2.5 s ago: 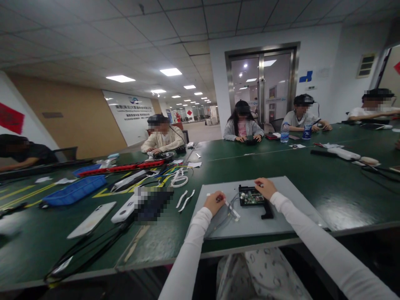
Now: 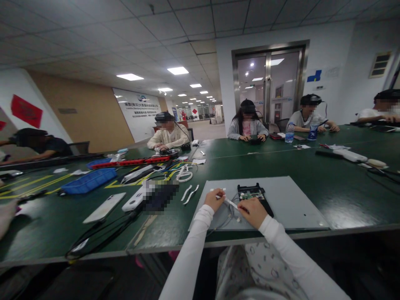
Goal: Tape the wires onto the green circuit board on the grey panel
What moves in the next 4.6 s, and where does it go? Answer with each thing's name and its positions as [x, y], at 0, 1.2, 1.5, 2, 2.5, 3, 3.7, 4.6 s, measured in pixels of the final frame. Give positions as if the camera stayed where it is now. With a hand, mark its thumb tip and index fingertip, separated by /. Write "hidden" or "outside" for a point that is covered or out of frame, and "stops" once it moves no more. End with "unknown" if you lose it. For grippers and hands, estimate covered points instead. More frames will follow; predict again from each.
right hand: [239, 209]/[239, 211] [240, 212]/[238, 214] [239, 213]/[239, 215] [242, 204]/[243, 210] [263, 211]/[263, 201] [263, 213]/[263, 208] stops

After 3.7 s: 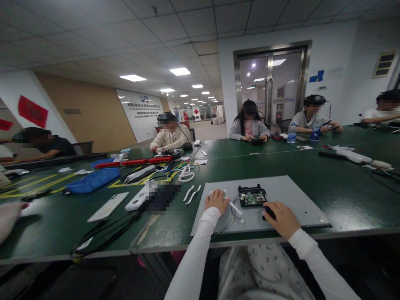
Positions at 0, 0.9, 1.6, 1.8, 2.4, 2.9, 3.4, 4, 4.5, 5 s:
white tape strip: [194, 194] [194, 194] [198, 192] [198, 192] [201, 181] [265, 193] [265, 203] stops
right hand: [266, 213]/[264, 207] [266, 215]/[265, 206] [266, 214]/[264, 206] [266, 214]/[264, 206] [267, 212]/[265, 205] [272, 201]/[272, 191] [278, 199]/[278, 199] [280, 201]/[280, 202] [279, 203]/[278, 203] [277, 204]/[276, 203]

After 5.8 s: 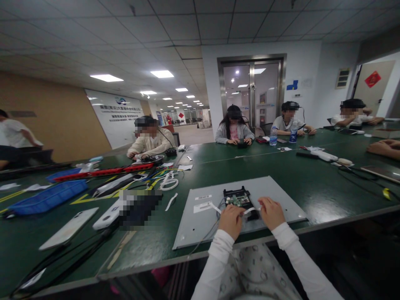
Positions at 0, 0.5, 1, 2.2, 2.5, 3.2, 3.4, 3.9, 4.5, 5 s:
white tape strip: [171, 201] [171, 201] [171, 201] [171, 200] [169, 204] [174, 197] [175, 198] [178, 197] [179, 190] [215, 181]
left hand: [239, 218]/[247, 213] [239, 219]/[248, 211] [236, 216]/[243, 213] [176, 204]/[175, 199] [169, 214]/[167, 211] [176, 198]/[174, 199] [174, 199]/[174, 199] [177, 198]/[178, 198] [187, 185]/[185, 187] [222, 184]/[220, 184]
right hand: [265, 208]/[258, 203] [265, 208]/[258, 203] [266, 207]/[261, 203] [267, 211]/[263, 205] [267, 212]/[263, 205] [266, 212]/[261, 206] [265, 212]/[260, 206] [265, 211]/[260, 206] [258, 207]/[253, 203] [220, 181]/[219, 180]

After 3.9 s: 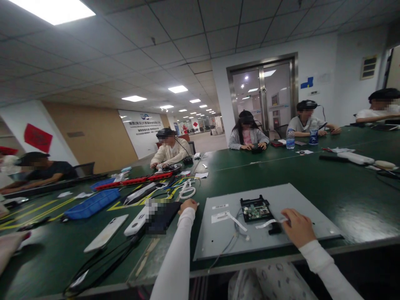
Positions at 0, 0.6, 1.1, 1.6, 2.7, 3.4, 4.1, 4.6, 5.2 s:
white tape strip: [198, 204] [199, 197] [235, 190] [240, 194] [243, 200] stops
left hand: [196, 204]/[197, 204] [205, 192]/[203, 194] [240, 192]/[238, 191] [236, 199]/[234, 197] [234, 209]/[239, 208] stops
right hand: [288, 221]/[282, 215] [280, 217]/[274, 212] [237, 189]/[237, 187] [247, 186]/[248, 185] [253, 196]/[248, 195] [253, 200]/[248, 197] [252, 199]/[248, 199] [276, 185]/[269, 178] [283, 208]/[275, 202]

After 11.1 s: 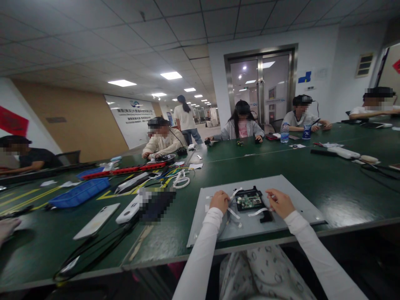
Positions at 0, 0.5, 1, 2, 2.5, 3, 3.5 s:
left hand: [225, 200]/[230, 201] [225, 200]/[230, 201] [225, 200]/[230, 201] [241, 214]/[250, 210] [253, 229]/[260, 218] [233, 223]/[240, 212] [190, 210]/[193, 202]
right hand: [271, 198]/[265, 192] [270, 198]/[265, 195] [270, 198]/[265, 196] [271, 198]/[266, 196] [271, 199]/[266, 196] [273, 201]/[267, 196] [284, 231]/[272, 204]

